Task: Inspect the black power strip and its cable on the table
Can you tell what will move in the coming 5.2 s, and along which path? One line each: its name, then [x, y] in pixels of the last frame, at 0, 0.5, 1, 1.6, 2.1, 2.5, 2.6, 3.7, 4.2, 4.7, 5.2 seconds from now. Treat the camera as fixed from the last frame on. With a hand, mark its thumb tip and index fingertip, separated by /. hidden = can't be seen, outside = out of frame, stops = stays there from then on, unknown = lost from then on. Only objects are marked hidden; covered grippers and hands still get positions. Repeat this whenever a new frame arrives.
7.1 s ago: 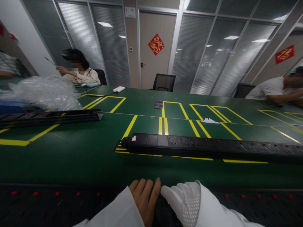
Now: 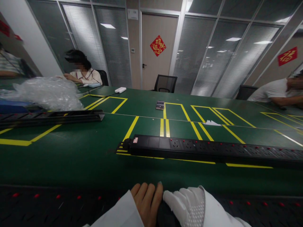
black power plug with cable: hidden [168, 214] [200, 195] [188, 210] [197, 218] [186, 215] [186, 215] [175, 210] stops
left hand: [151, 193]/[161, 183] [153, 193]/[161, 183] [171, 218]/[161, 180] outside/[161, 181] [169, 205]/[168, 180] [170, 192]/[173, 184] [170, 192]/[173, 185] [157, 194]/[166, 186] [160, 196]/[166, 186] stops

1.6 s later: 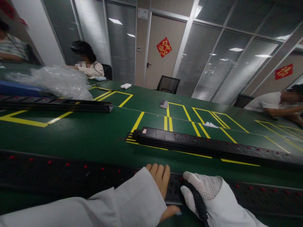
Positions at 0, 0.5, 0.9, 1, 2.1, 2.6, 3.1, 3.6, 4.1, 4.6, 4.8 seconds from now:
black power plug with cable: [189, 189] [197, 194] [187, 193] [187, 193] [177, 189] stops
left hand: [173, 208]/[166, 166] [174, 184]/[172, 166] [174, 176]/[176, 170] [174, 176]/[176, 171] [164, 175]/[170, 171] [166, 177]/[170, 171] stops
right hand: [185, 184]/[184, 178] [206, 201]/[201, 171] [213, 205]/[207, 177] [212, 205]/[206, 177] [184, 176]/[179, 174] [189, 180]/[178, 170] [186, 182]/[176, 165] [187, 185]/[176, 166] [189, 180]/[177, 166] [187, 178]/[177, 165] [187, 178]/[177, 165]

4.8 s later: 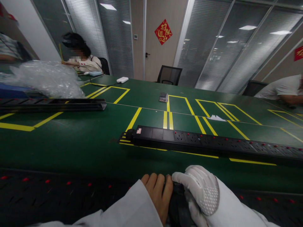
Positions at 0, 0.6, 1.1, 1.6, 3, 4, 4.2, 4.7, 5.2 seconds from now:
right hand: [188, 191]/[175, 174] [190, 192]/[175, 174] [188, 193]/[174, 173] [186, 190]/[173, 173] [190, 192]/[174, 172] [193, 191]/[177, 173] [192, 194]/[176, 176] [195, 193]/[178, 173] [188, 185]/[176, 173]

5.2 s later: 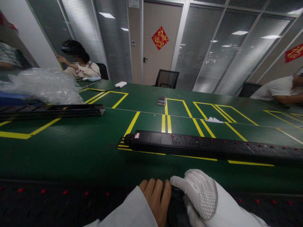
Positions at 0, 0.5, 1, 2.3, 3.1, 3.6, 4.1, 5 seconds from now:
right hand: [187, 189]/[174, 178] [190, 195]/[175, 178] [192, 193]/[175, 179] [188, 194]/[173, 179] [188, 192]/[173, 179] [190, 198]/[172, 181] [187, 199]/[172, 182] [182, 186]/[170, 181]

